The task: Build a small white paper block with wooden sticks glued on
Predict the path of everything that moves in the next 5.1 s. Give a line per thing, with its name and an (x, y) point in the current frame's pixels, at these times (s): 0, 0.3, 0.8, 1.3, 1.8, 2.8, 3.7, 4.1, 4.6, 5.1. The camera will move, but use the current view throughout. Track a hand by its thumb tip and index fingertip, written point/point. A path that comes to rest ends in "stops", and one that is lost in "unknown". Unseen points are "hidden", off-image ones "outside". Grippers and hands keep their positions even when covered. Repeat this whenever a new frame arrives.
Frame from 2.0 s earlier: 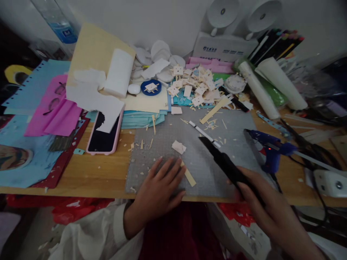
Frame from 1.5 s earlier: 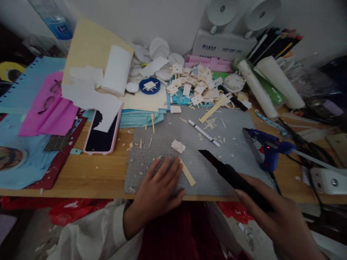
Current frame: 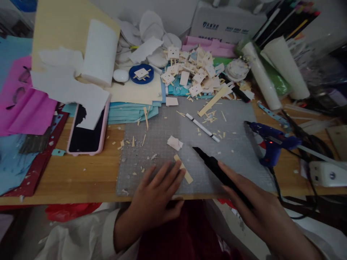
black utility knife: (223, 177) (223, 177) (225, 184) (225, 182) (218, 186) (242, 175) (221, 173) (220, 172) stops
flat tapered wooden strip: (184, 169) (184, 169) (184, 169) (185, 170) (186, 168) (200, 161) stops
left hand: (183, 198)/(186, 172) (184, 196)/(185, 169) (185, 194)/(185, 167) (184, 194)/(186, 167) (184, 192)/(182, 168) (196, 184)/(198, 160) (196, 182)/(197, 158) stops
right hand: (227, 190)/(220, 164) (227, 191)/(220, 164) (228, 196)/(220, 170) (228, 195)/(221, 168) (221, 197)/(214, 169) (241, 187)/(240, 161) (228, 183)/(216, 158) stops

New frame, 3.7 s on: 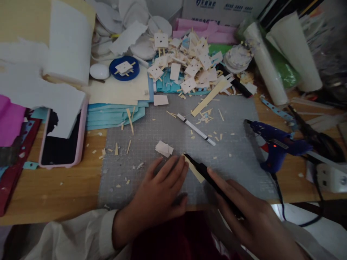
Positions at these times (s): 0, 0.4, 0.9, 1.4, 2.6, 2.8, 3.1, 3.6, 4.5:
right hand: (223, 197)/(209, 169) (222, 201)/(209, 172) (223, 198)/(208, 169) (225, 199)/(209, 169) (226, 199)/(210, 169) (225, 198)/(209, 169) (225, 199)/(210, 170) (225, 198)/(209, 169) (230, 203)/(209, 174)

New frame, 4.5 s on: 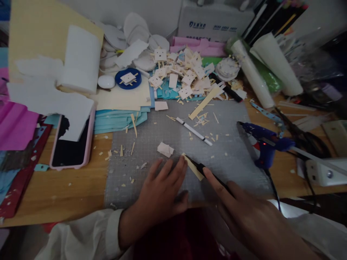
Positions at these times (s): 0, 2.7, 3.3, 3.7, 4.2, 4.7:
black utility knife: (213, 179) hidden (239, 166) (222, 171) (205, 174) (226, 168)
flat tapered wooden strip: (194, 168) (196, 172) (208, 171) (211, 186) (196, 198) (217, 179)
short thin wooden sliver: hidden hidden hidden hidden (186, 218) (165, 175)
left hand: (188, 192)/(188, 163) (188, 173)/(190, 165) (193, 175)/(192, 176) (199, 203)/(195, 204) (195, 210)/(190, 213) (169, 171)/(165, 179)

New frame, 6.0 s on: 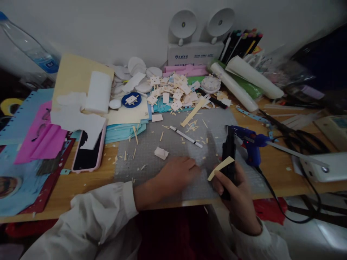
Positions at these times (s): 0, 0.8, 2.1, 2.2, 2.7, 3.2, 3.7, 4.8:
black utility knife: (228, 160) (203, 160) (224, 160) (224, 160) (243, 173) (230, 175) (218, 176) (204, 179)
flat tapered wooden strip: (220, 168) (196, 166) (186, 168) (186, 165) stops
left hand: (193, 171)/(193, 173) (131, 167)/(141, 157) (176, 161)/(183, 164) (176, 158)/(184, 155) (185, 193)/(188, 172) (182, 190)/(185, 168) (182, 188)/(182, 163) (182, 186)/(180, 162)
right hand: (216, 169)/(219, 161) (192, 168)/(199, 163) (224, 163)/(216, 165) (223, 165)/(220, 157) (246, 170)/(233, 156) unknown

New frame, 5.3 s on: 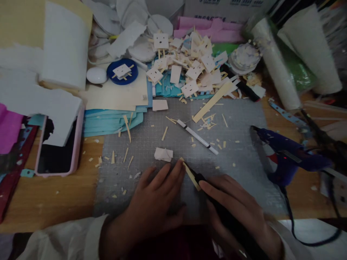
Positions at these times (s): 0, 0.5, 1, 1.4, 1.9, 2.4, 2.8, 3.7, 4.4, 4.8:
black utility knife: (225, 213) (229, 223) (244, 248) outside outside (316, 257) outside outside (200, 216) (211, 223)
flat tapered wooden strip: (191, 176) (190, 174) (190, 170) (188, 167) (189, 167) (190, 171) (191, 171) (200, 169) (151, 170) (118, 159)
long thin wooden sliver: hidden hidden hidden hidden hidden hidden hidden hidden (165, 192) (172, 199)
left hand: (185, 205)/(186, 170) (184, 203)/(186, 170) (182, 201)/(187, 170) (183, 202)/(186, 170) (183, 202)/(188, 170) (188, 175)/(194, 169) (189, 172)/(187, 176) (193, 195)/(195, 196) (137, 208)/(126, 208) (91, 193)/(75, 193)
right hand: (209, 203)/(199, 184) (211, 210)/(203, 193) (217, 218)/(207, 204) (217, 219)/(209, 207) (229, 232)/(219, 224) (291, 245)/(291, 221) (299, 251)/(333, 236) (252, 231)/(295, 217) (175, 201)/(184, 183) (185, 200)/(193, 187)

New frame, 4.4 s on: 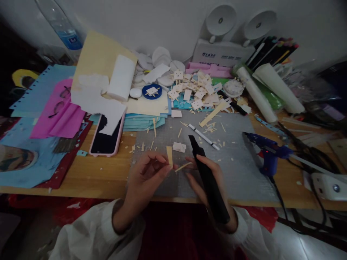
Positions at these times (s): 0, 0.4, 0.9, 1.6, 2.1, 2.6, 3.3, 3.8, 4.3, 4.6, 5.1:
black utility knife: (209, 181) (217, 184) (210, 194) (240, 186) (233, 180) (233, 181) (216, 179) (214, 177) (231, 184) stops
flat tapered wooden strip: (170, 157) (144, 148) (155, 145) stops
long thin wooden sliver: (183, 167) (188, 172) (183, 172) (167, 159) (170, 157) (177, 165) (185, 168) (185, 167) (180, 168) (180, 166) (181, 164)
small white paper block: (179, 147) (179, 147) (179, 147) (179, 147) (179, 147) (179, 147) (179, 147) (179, 147) (179, 147) (179, 147) (175, 142)
left hand: (170, 166)/(164, 164) (142, 155)/(137, 150) (181, 178)/(180, 179) (157, 168)/(161, 165) (161, 165)/(165, 162) (168, 168)/(170, 168) (174, 167)/(176, 168) (172, 165)/(170, 168) (167, 174)/(158, 173) (172, 174)/(178, 167) (174, 170)/(184, 161)
right hand: (190, 176)/(197, 158) (198, 174)/(203, 160) (194, 184)/(195, 171) (217, 173)/(228, 158) (216, 167)/(227, 153) (214, 168)/(224, 155) (198, 173)/(204, 159) (199, 169)/(201, 158) (212, 171)/(220, 157) (215, 171)/(223, 157) (215, 172)/(221, 155)

